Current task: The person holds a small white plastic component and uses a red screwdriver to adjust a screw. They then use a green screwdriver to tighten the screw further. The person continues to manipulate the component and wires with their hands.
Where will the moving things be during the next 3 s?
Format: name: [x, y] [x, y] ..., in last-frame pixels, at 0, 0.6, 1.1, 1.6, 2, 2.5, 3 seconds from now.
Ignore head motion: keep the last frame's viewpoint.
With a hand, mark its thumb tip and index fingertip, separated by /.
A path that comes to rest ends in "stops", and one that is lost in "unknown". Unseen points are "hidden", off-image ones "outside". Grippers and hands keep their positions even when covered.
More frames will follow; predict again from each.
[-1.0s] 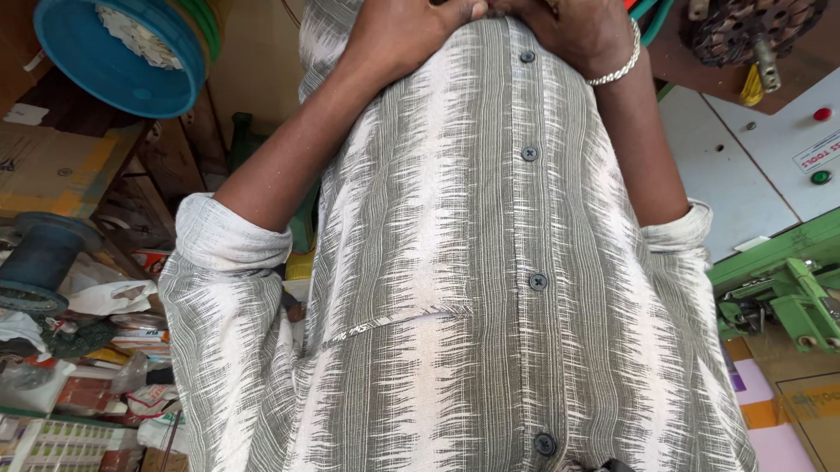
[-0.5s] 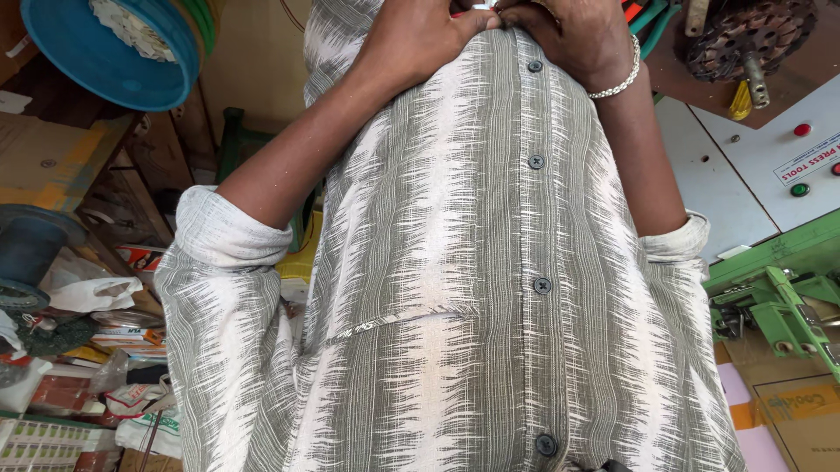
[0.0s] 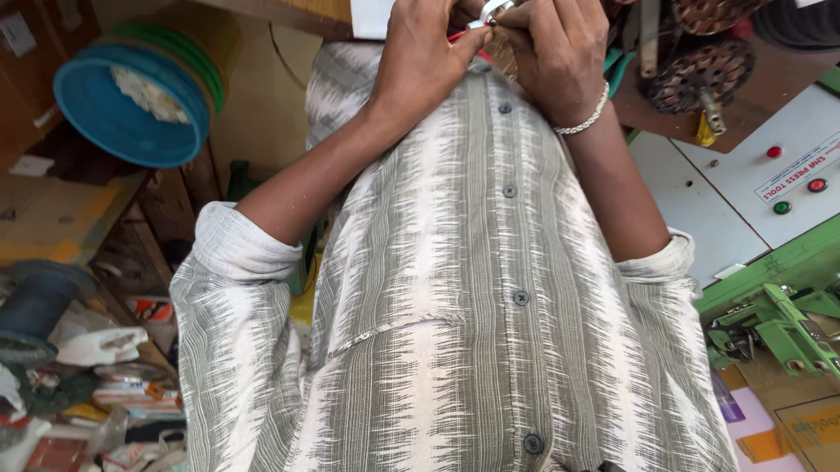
white plastic plug with red wires: [493, 10] outside outside outside outside [566, 18] [561, 25]
left hand: [489, 31]/[476, 11] outside outside outside [559, 22]/outside [532, 44]/[531, 7] [536, 45]/[516, 30]
right hand: [504, 26]/[513, 22] outside outside outside [627, 9]/outside [589, 18]/[582, 18] [576, 46]/[565, 29]

